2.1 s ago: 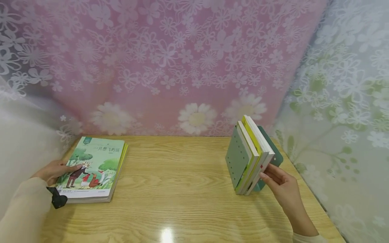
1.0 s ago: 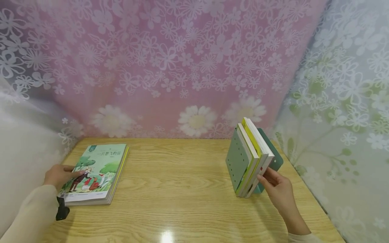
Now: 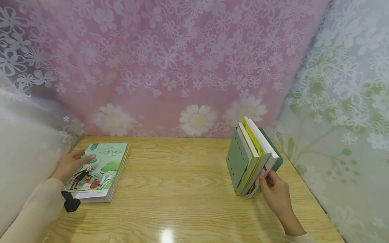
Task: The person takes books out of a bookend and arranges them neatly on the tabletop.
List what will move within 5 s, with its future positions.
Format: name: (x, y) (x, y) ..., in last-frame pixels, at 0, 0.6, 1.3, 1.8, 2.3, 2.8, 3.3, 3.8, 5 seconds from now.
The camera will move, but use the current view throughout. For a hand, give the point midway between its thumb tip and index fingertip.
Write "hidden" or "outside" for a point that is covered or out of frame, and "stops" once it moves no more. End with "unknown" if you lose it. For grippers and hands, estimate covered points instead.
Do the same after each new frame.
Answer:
white and red JINGDIAN book: (265, 159) (267, 163) (270, 169) (280, 177) (293, 185) (306, 197) (306, 203) (277, 196) (219, 180)
right hand: (264, 173) (265, 175) (269, 179) (289, 184) (308, 192) (323, 201) (327, 207) (296, 198) (236, 177)

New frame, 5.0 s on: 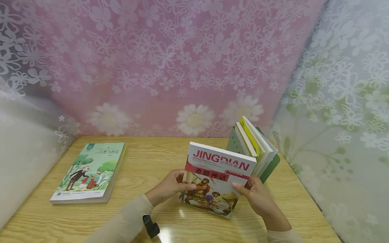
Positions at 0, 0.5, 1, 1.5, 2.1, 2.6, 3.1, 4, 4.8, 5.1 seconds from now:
white and red JINGDIAN book: (216, 180) (207, 180) (198, 181) (180, 173) (146, 161) (119, 157) (108, 162) (92, 168) stops
left hand: (201, 181) (195, 181) (188, 180) (171, 173) (137, 164) (108, 159) unknown
right hand: (234, 177) (226, 175) (224, 177) (240, 178) (265, 179) (267, 173) (265, 170) (261, 171) (258, 168) (258, 165)

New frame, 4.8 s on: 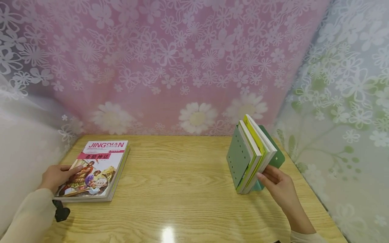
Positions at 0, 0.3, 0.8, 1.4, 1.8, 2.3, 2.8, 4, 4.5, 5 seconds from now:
yellow book: (257, 149) (257, 149) (259, 152) (264, 158) (268, 161) (269, 163) (276, 168) (307, 191) (314, 193) (291, 186)
left hand: (82, 166) (83, 166) (79, 161) (96, 151) (118, 149) (138, 151) (152, 155) (181, 165) (184, 166) (193, 169)
right hand: (263, 167) (262, 165) (265, 165) (274, 170) (271, 173) (269, 173) (282, 178) (328, 197) (334, 199) (311, 192)

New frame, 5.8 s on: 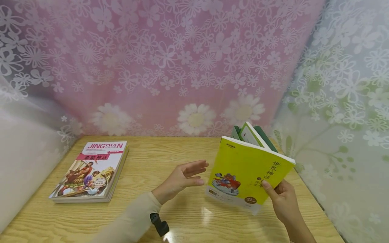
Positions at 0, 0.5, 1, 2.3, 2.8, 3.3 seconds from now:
yellow book: (246, 174) (232, 172) (224, 173) (209, 178) (189, 172) (164, 166)
left hand: (209, 170) (211, 169) (210, 175) (197, 175) (178, 173) (153, 167)
right hand: (264, 176) (250, 172) (244, 171) (257, 180) (269, 175) (262, 168)

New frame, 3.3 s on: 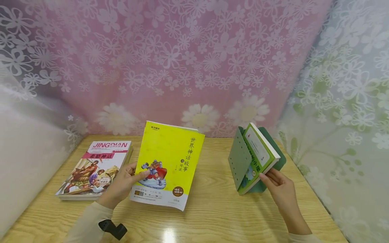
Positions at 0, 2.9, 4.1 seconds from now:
yellow book: (167, 165) (99, 167) (98, 167)
left hand: (156, 167) (85, 162) (83, 163)

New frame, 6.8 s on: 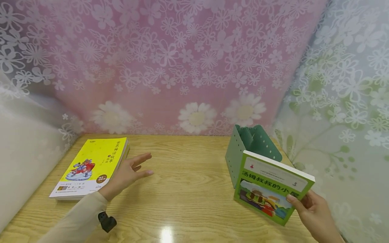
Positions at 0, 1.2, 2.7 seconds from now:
green book with cabin illustration: (271, 188) (223, 176) (182, 172)
left hand: (157, 162) (196, 168) (174, 168)
right hand: (289, 188) (241, 174) (219, 168)

